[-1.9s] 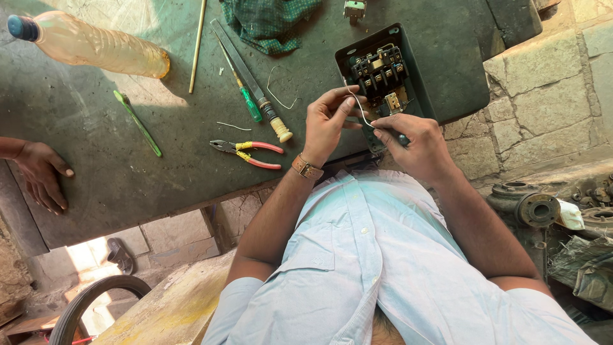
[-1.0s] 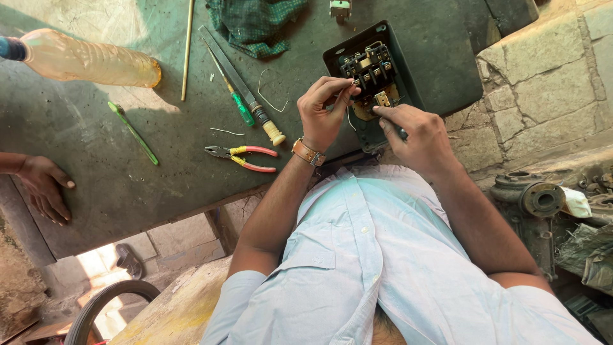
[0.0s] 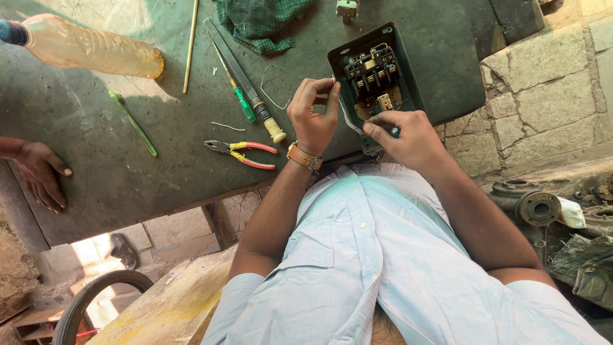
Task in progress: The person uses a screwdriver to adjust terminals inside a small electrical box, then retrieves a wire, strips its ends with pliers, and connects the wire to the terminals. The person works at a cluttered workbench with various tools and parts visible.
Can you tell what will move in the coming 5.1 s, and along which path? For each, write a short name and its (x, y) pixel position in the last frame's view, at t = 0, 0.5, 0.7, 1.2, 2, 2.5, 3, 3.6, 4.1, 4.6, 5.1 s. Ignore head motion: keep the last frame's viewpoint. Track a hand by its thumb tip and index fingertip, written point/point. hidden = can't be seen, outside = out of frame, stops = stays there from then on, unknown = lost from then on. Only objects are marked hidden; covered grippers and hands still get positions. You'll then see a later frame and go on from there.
short white wire: (344, 110) (356, 110) (358, 107) (379, 104) (362, 109) (353, 108) (350, 106) (347, 103) (349, 97) (352, 92) (350, 98)
screwdriver with dark teal handle: (395, 132) (404, 118) (412, 115) (428, 100) (418, 110) (405, 128) (412, 126) (421, 127) (421, 127) (431, 103) (432, 96)
left hand: (337, 85)/(333, 84) (354, 92)/(352, 87) (345, 91)/(343, 85) (358, 110)/(358, 106) (350, 93)/(351, 87) (349, 95)/(349, 89) (336, 90)/(347, 78) (346, 89)/(347, 80) (341, 90)/(347, 79) (346, 96)/(351, 88) (347, 100)/(351, 93)
right hand: (367, 128)/(368, 125) (376, 122)/(374, 116) (381, 112)/(382, 106) (395, 94)/(394, 90) (378, 122)/(375, 117) (379, 120)/(379, 111) (388, 116)/(388, 107) (397, 116)/(395, 107) (395, 114)/(394, 108) (355, 97)/(354, 85) (352, 102)/(357, 90)

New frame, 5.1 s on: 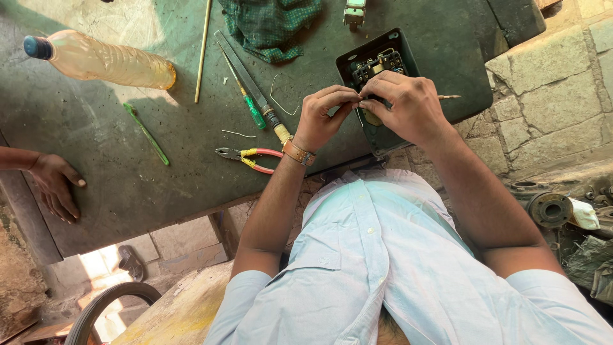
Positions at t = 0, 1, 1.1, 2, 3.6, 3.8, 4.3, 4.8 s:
short white wire: (359, 102) (355, 109) stops
screwdriver with dark teal handle: (441, 97) (415, 101) (418, 100) (413, 102) hidden (414, 101) stops
left hand: (355, 104)/(359, 97) (353, 96)/(356, 88) (353, 96)/(357, 87) stops
right hand: (361, 106)/(366, 94) (392, 89)/(390, 75) (393, 88)/(392, 75) (391, 89)/(387, 78) unknown

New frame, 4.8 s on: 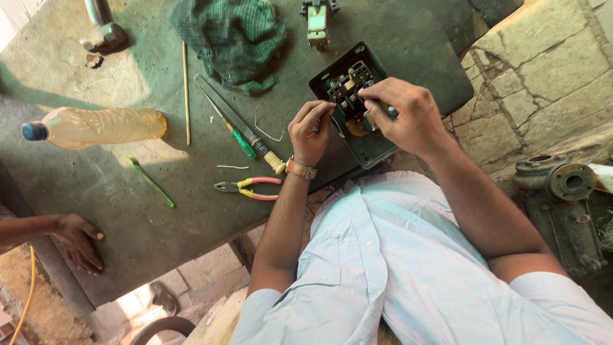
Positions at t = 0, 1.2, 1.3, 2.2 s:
screwdriver with dark teal handle: (392, 112) (393, 110) (396, 107) (402, 104)

